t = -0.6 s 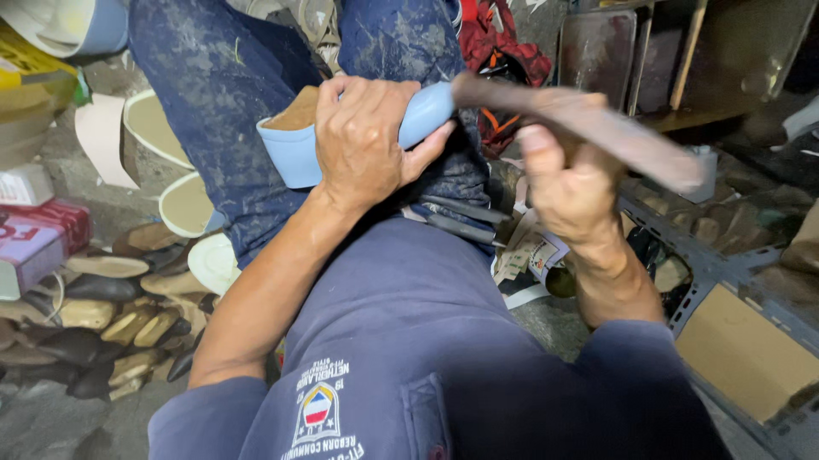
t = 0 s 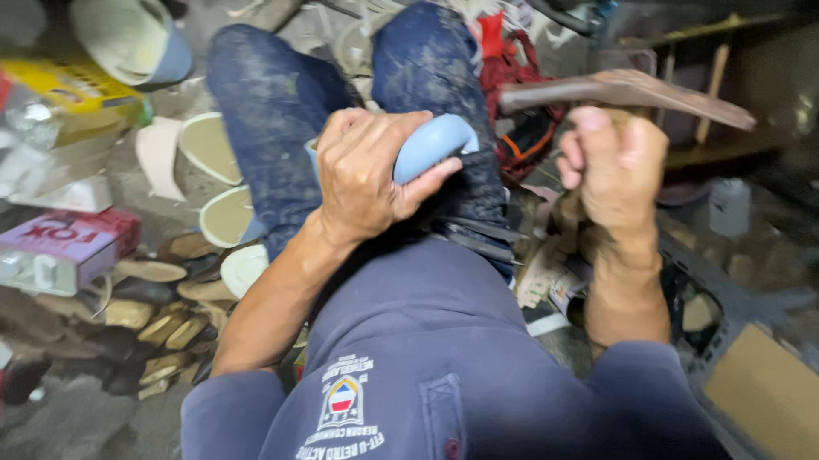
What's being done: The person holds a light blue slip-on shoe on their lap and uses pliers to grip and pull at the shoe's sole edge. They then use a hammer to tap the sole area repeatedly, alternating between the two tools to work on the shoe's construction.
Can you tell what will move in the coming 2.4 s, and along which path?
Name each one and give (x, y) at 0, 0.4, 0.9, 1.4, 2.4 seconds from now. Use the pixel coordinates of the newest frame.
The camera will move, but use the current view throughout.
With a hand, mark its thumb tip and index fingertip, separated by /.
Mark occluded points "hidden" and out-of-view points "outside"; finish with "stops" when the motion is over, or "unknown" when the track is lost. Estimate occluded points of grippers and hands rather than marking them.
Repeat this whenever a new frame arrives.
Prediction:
light blue slip-on shoe: (407, 147) (352, 132) (354, 132) (328, 103) (346, 121)
cobbler's hammer: (621, 92) (593, 95) (594, 84) hidden hidden
metal pincer pliers: (476, 238) (476, 238) (476, 238) (476, 238) (494, 214)
left hand: (460, 165)/(426, 123) (433, 208)/(420, 165) (355, 180)/(343, 146) (275, 96)/(342, 65) (286, 97)/(354, 60)
right hand: (577, 108)/(567, 136) (560, 107)/(543, 153) (572, 102)/(548, 101) unknown

